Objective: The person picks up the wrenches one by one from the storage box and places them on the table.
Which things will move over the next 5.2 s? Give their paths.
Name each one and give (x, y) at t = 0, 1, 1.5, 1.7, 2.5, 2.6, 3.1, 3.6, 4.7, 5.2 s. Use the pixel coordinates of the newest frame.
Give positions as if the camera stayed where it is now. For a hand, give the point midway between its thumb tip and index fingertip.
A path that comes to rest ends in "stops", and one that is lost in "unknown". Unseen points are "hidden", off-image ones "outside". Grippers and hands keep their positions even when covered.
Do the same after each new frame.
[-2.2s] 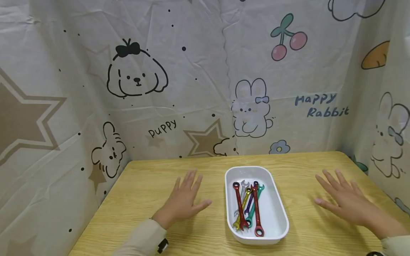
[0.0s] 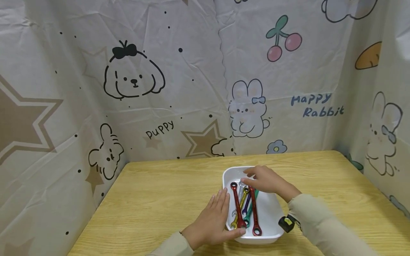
red wrench: (238, 206) (238, 206) (236, 205) (236, 206) (238, 202) (238, 202) (238, 202) (239, 199) (291, 193) (290, 201)
right hand: (241, 176) (233, 191) (232, 197) (233, 198) (233, 195) (233, 195) (233, 194) (235, 190) (285, 186) (284, 194)

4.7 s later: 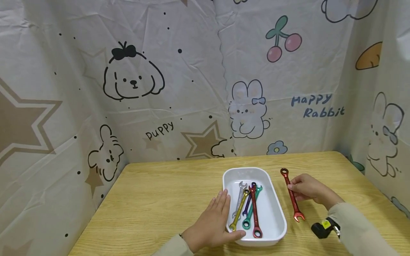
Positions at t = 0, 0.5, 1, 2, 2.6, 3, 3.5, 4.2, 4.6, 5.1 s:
red wrench: (291, 194) (291, 202) stops
right hand: (286, 187) (285, 196) (285, 196) (286, 198) (286, 198) (282, 185) (259, 173) (248, 189) (248, 192) (250, 196)

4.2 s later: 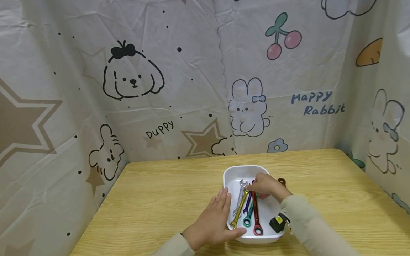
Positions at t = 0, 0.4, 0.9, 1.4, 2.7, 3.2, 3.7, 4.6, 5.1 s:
red wrench: (256, 209) (256, 209) (256, 209) (256, 208) (254, 203) (250, 197) (257, 185) (302, 194) (304, 200)
right hand: (249, 187) (248, 190) (250, 194) (252, 194) (248, 190) (243, 184) (251, 172) (295, 180) (296, 187)

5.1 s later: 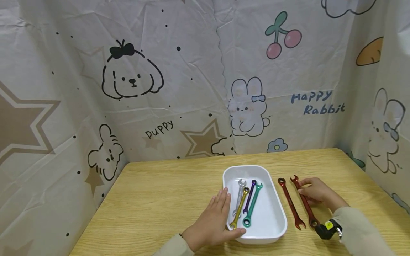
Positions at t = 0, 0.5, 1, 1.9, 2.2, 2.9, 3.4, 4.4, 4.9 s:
right hand: (296, 186) (295, 187) (296, 189) (300, 190) (299, 191) (298, 190) (282, 172) (245, 187) (242, 192)

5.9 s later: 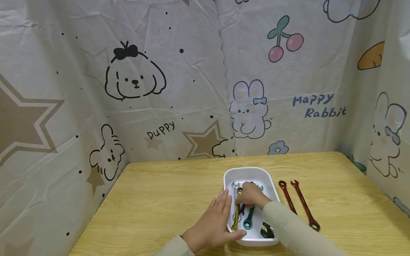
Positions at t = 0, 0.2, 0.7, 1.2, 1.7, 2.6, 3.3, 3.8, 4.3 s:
yellow wrench: (238, 209) (238, 209) (239, 206) (239, 201) (239, 200) (254, 185) (304, 189) (316, 201) (316, 203)
right hand: (238, 198) (237, 198) (237, 196) (235, 190) (235, 189) (251, 175) (298, 178) (308, 190) (308, 192)

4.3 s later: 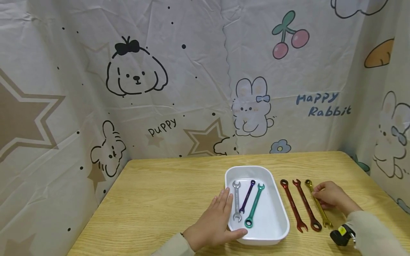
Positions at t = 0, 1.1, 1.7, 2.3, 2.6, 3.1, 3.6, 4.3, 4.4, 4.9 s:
right hand: (311, 192) (314, 195) (313, 192) (278, 170) (257, 171) (239, 186) (236, 191) stops

